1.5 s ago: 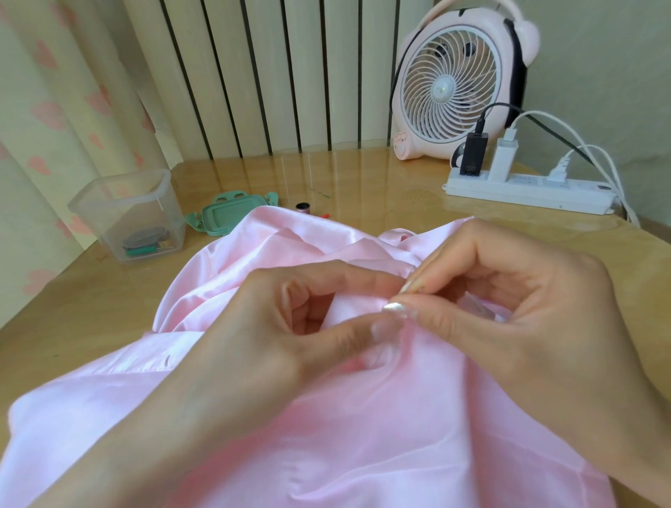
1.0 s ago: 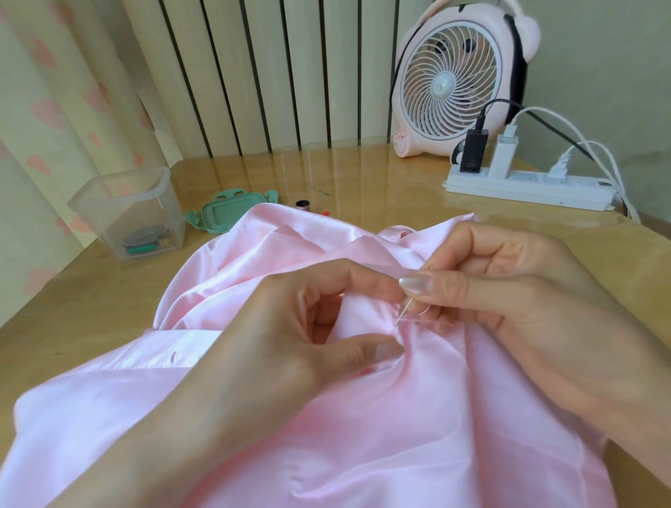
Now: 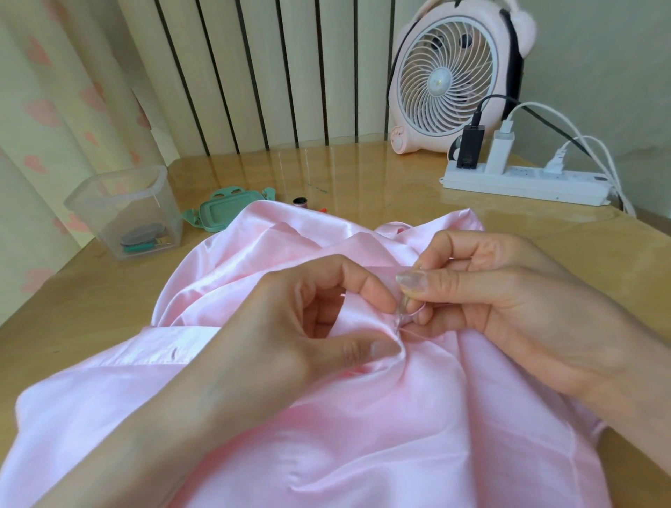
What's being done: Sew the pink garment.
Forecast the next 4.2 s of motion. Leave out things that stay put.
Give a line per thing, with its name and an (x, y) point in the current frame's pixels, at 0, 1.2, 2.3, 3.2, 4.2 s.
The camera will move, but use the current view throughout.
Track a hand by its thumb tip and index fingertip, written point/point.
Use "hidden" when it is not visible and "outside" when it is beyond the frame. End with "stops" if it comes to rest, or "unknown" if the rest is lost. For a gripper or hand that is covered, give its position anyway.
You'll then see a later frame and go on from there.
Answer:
sewing needle with pink thread: (404, 304) (402, 299) (397, 288) (395, 308) (402, 303)
left hand: (416, 353)/(400, 304) (407, 361)/(409, 280) (398, 363)/(405, 304) (405, 364)/(415, 282) (412, 368)/(405, 290)
right hand: (409, 302)/(417, 295) (405, 298)/(418, 289) (385, 302)/(411, 305) (387, 301)/(418, 298) (403, 302)/(416, 292)

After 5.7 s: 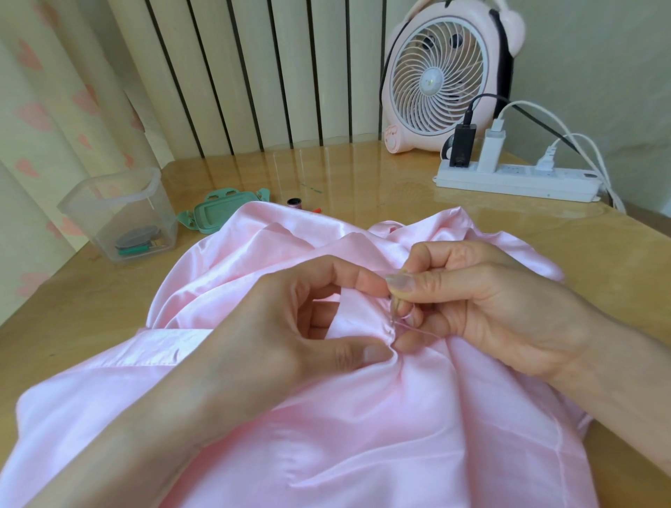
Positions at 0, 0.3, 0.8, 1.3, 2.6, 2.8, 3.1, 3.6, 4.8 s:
sewing needle with pink thread: (393, 304) (393, 305) (387, 311) (388, 302) (380, 308) (380, 310) (389, 305) (389, 302) (383, 311)
left hand: (402, 365)/(401, 290) (398, 370)/(400, 296) (407, 363)/(395, 299) (398, 358)/(396, 282) (402, 361)/(386, 302) (386, 364)/(385, 305) (400, 353)/(393, 279) (396, 350)/(390, 278) (398, 345)/(384, 290)
right hand: (397, 303)/(403, 301) (397, 302)/(403, 302) (389, 310)/(399, 301) (385, 294)/(402, 289) (368, 307)/(401, 301) (380, 305)/(398, 298) (379, 306)/(401, 294) (385, 294)/(400, 288) (384, 312)/(405, 303)

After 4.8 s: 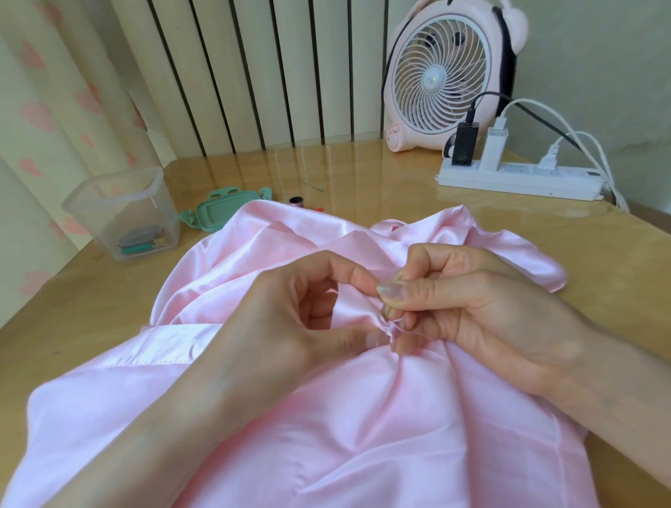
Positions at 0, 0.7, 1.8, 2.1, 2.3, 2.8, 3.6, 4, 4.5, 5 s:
pink satin garment: (344, 381) (343, 385) (345, 380) (345, 375) (343, 374) (344, 386) (330, 362) (329, 366) (330, 373) (330, 373)
sewing needle with pink thread: (386, 310) (394, 302) (388, 296) (390, 289) (388, 287) (389, 322) (379, 283) (382, 294) (381, 303) (383, 301)
left hand: (401, 344)/(387, 288) (406, 351)/(398, 272) (394, 335)/(361, 266) (387, 327)/(360, 271) (380, 316)/(357, 317) (382, 343)/(343, 338) (347, 308)/(343, 310) (351, 309)/(347, 319) (358, 321)/(350, 323) (356, 320)/(354, 317)
right hand: (387, 311)/(408, 301) (380, 304)/(408, 290) (378, 286)/(416, 283) (391, 275)/(420, 273) (389, 276)/(423, 274) (394, 337)/(416, 322) (400, 302)/(433, 297) (417, 342)/(446, 311) (416, 332)/(442, 309) (412, 313)/(459, 304)

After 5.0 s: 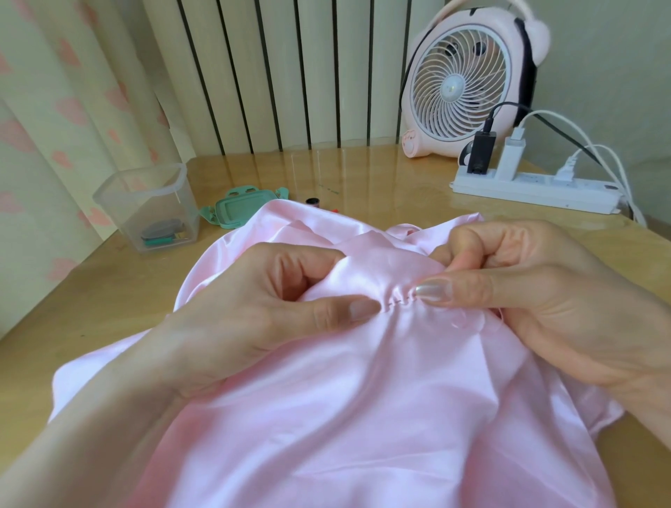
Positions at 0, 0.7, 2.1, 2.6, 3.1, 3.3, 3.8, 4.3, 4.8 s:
pink satin garment: (350, 364) (346, 367) (352, 350) (359, 349) (353, 347) (351, 346) (351, 347) (349, 348) (352, 354)
sewing needle with pink thread: (404, 300) hidden (376, 268) (339, 234) (268, 198) (243, 201) (176, 181) (167, 208) (399, 276)
left hand: (375, 317)/(374, 313) (401, 329)/(387, 320) (374, 267)/(370, 281) (340, 231)/(332, 241) (258, 176)/(268, 194) (235, 174)/(240, 205) (163, 179)/(173, 180) (152, 188)/(155, 186) (401, 255)/(405, 262)
right hand: (431, 312)/(477, 304) (409, 353)/(420, 324) (436, 298)/(425, 280) (427, 318)/(439, 278) (438, 299)/(428, 274) (445, 304)/(417, 268) (462, 291)/(429, 227) (459, 298)/(432, 247) (379, 332)/(377, 307)

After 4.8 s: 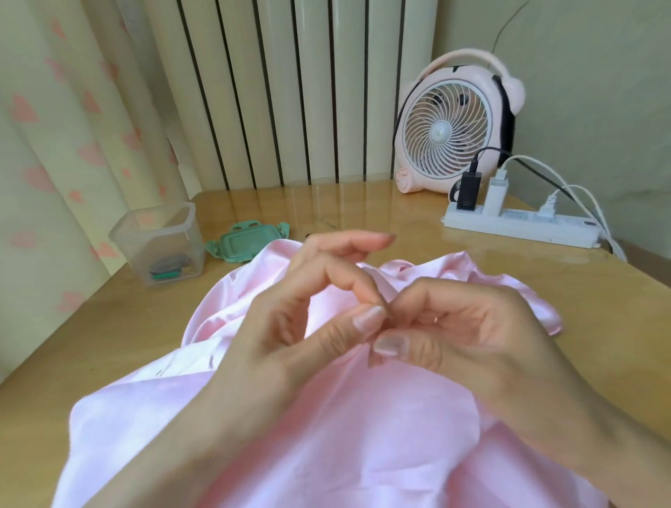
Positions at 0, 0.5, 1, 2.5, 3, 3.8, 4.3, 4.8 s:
pink satin garment: (346, 392) (347, 389) (345, 407) (353, 409) (353, 415) (369, 413) (353, 391) (348, 406)
sewing needle with pink thread: (385, 323) (412, 286) (422, 272) hidden (408, 301) (414, 284) (418, 274) (414, 289)
left hand: (386, 306)/(390, 310) (329, 327)/(302, 345) (328, 355)/(316, 308) (347, 395)/(346, 370) (343, 409)/(340, 376) (422, 370)/(451, 331) (366, 366)/(388, 317) (376, 392)/(387, 320)
right hand: (369, 372)/(367, 350) (410, 289)/(419, 304) (429, 276)/(434, 287) unknown

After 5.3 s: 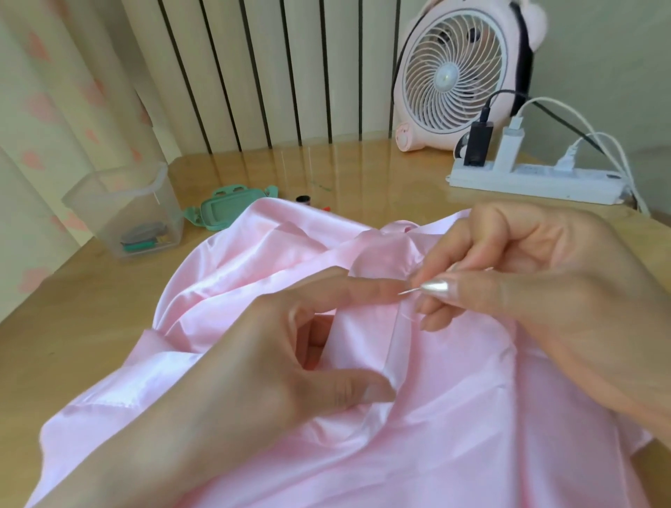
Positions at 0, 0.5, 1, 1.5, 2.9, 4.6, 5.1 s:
pink satin garment: (362, 356) (362, 347) (361, 346) (361, 348) (373, 392) hidden (362, 388)
sewing needle with pink thread: (412, 291) (413, 289) (414, 291) (414, 293) (408, 327) hidden hidden
left hand: (397, 401)/(417, 288) (404, 392)/(412, 282) (405, 387)/(412, 283) (412, 391)/(411, 290) (414, 382)/(411, 255) unknown
right hand: (436, 337)/(471, 303) (432, 302)/(446, 292) (433, 298)/(456, 292) (428, 299)/(451, 288) (401, 358)/(420, 356) unknown

